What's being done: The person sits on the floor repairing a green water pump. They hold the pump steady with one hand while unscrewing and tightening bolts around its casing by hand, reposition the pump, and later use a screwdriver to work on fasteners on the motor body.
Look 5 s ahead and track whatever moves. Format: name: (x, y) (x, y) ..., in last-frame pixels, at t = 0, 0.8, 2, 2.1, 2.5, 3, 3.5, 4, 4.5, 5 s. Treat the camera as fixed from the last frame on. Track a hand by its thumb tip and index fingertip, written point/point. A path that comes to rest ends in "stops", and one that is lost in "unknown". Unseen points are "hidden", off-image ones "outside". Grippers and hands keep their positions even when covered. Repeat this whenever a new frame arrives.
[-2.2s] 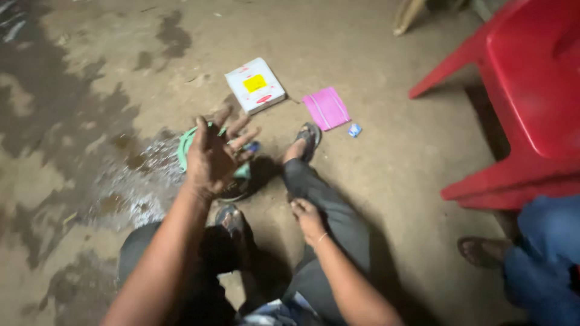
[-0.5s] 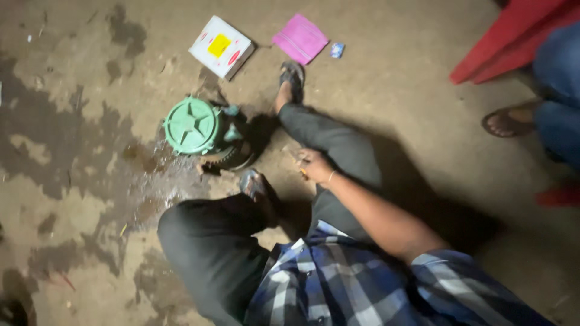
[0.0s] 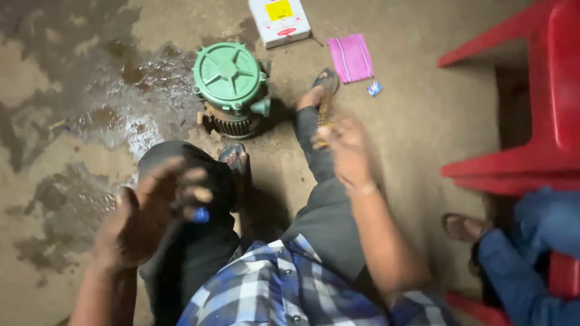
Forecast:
flat blade tool with orange handle: (324, 122) (296, 137) (258, 127) (255, 121) (256, 119) (257, 114) (259, 120) (259, 118) (255, 113) (258, 112)
left hand: (110, 202)/(174, 162) (244, 58)/(231, 37) (238, 55)/(222, 34) stops
right hand: (322, 134)/(329, 119) (291, 132)/(287, 131) (260, 123)/(261, 115) (258, 125)/(260, 117) (259, 124)/(263, 112) (260, 122)/(263, 110) (259, 124)/(262, 113) (260, 123)/(264, 111) stops

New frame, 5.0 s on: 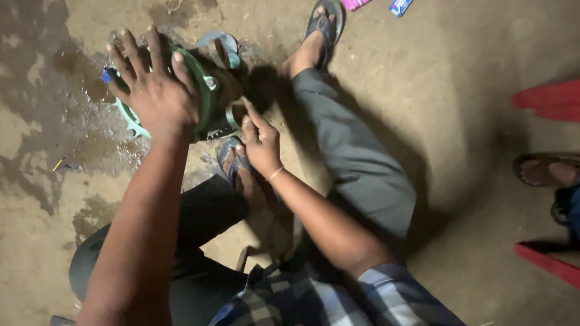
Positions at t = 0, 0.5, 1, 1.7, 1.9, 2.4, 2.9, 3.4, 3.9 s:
flat blade tool with orange handle: (240, 111) (243, 114) (236, 114) (245, 95) (239, 99) (280, 121) (243, 136) (243, 131) (249, 120)
right hand: (246, 120)/(245, 101) (243, 123)/(244, 103) (241, 122)/(240, 102) (255, 105)/(250, 93) (250, 117)/(243, 100) (284, 136)/(279, 120) (250, 137)/(248, 126) (249, 131)/(248, 120) (251, 127)/(247, 114)

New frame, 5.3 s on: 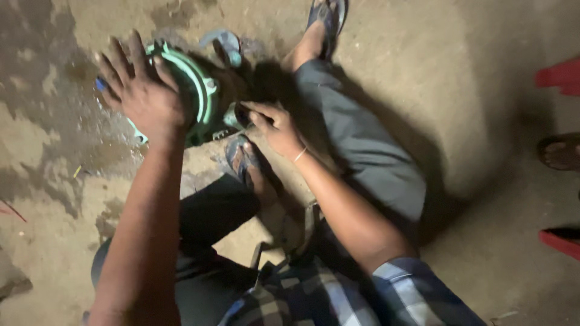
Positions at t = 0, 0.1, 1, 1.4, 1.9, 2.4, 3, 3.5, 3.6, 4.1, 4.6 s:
green water pump with motor: (188, 95) (191, 95) (190, 95) (189, 94) (194, 94) (196, 110) stops
flat blade tool with orange handle: (245, 110) (247, 114) (244, 112) (257, 120) (262, 105) (308, 145) (316, 171) (331, 144) (337, 104) (298, 128) (292, 174)
low metal-framed stool: (285, 239) (285, 239) (285, 239) (285, 239) (285, 239) hidden hidden (320, 230) hidden hidden hidden
left hand: (158, 58)/(134, 31) (159, 59)/(134, 31) (161, 58)/(135, 30) (159, 59)/(135, 30) (170, 61)/(145, 36) (225, 128)/(191, 100) (291, 214)/(295, 193) (313, 224)/(320, 210) (309, 225)/(315, 212) (303, 211)/(304, 203) (296, 176)/(301, 169)
right hand: (250, 118)/(244, 107) (252, 121)/(247, 110) (254, 122)/(248, 111) (257, 119)/(256, 111) (258, 118)/(254, 108) (304, 144)/(297, 144) (311, 169)/(305, 148) (338, 158)/(344, 113) (342, 149)/(362, 92) (297, 136)/(304, 109) (305, 195)/(304, 160)

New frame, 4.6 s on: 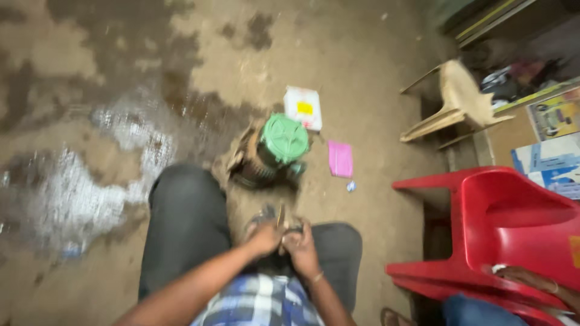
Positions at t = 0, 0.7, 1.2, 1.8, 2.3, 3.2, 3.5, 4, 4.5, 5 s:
flat blade tool with orange handle: (282, 222) (212, 203) (245, 168) (248, 164) (250, 161) (253, 166) (253, 162) hidden hidden hidden
left hand: (288, 222)/(284, 225) (225, 200)/(221, 202) (248, 174)/(243, 168) (254, 187)/(252, 192) (254, 161)/(247, 153) (257, 164)/(253, 157) (257, 165)/(253, 154) (259, 165)/(256, 154) (252, 160)/(250, 152) (255, 159)/(254, 151)
right hand: (286, 239)/(296, 217) (335, 138)/(332, 131) (291, 105)/(306, 94) (300, 113)/(309, 102) (302, 123)/(313, 113) (301, 126)/(309, 117) stops

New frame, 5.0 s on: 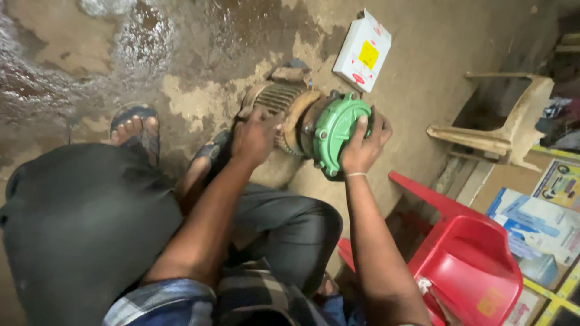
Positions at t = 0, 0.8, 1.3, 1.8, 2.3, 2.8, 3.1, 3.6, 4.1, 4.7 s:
left hand: (282, 123)/(284, 108) (281, 121)/(288, 106) (281, 118)/(286, 104) (293, 103)/(299, 98) (242, 85)/(242, 88) (251, 75)/(250, 83) (258, 82)/(259, 87) (270, 85)/(270, 90) (253, 70)/(258, 71) (277, 84)/(280, 84)
right hand: (363, 119)/(374, 110) (363, 119)/(374, 111) (365, 120)/(376, 112) (366, 123)/(376, 115) (368, 125)/(378, 116) stops

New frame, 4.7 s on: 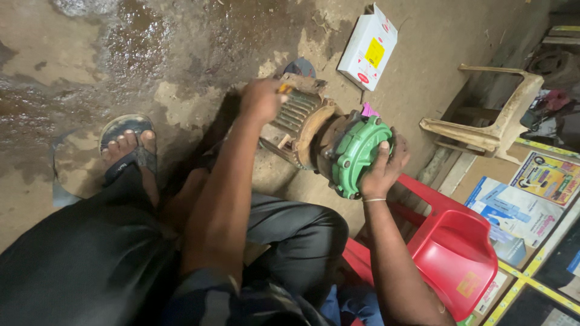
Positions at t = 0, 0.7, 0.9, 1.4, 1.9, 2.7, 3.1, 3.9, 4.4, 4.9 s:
flat blade tool with orange handle: (284, 89) (282, 88) (288, 70) (259, 71) (267, 84) (273, 93) (268, 94) (286, 100) (274, 103) (270, 111)
left hand: (287, 94)/(288, 93) (283, 93)/(288, 83) (294, 86)/(292, 84) (269, 72)/(267, 70) (266, 80)/(267, 74) (272, 96)/(275, 91) (274, 100)/(284, 91) (287, 109)/(289, 98) (287, 110)/(294, 104) (282, 119)/(287, 110)

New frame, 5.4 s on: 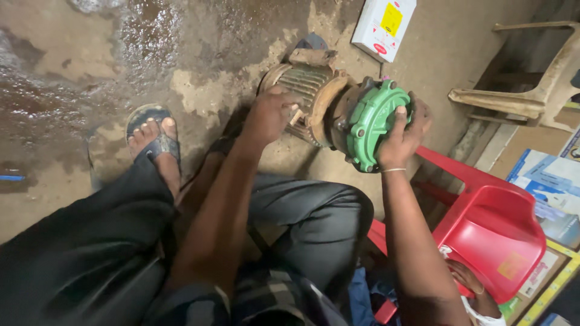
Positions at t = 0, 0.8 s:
flat blade tool with orange handle: (290, 105) (283, 53)
left hand: (294, 101)/(302, 92) (288, 61)/(292, 55)

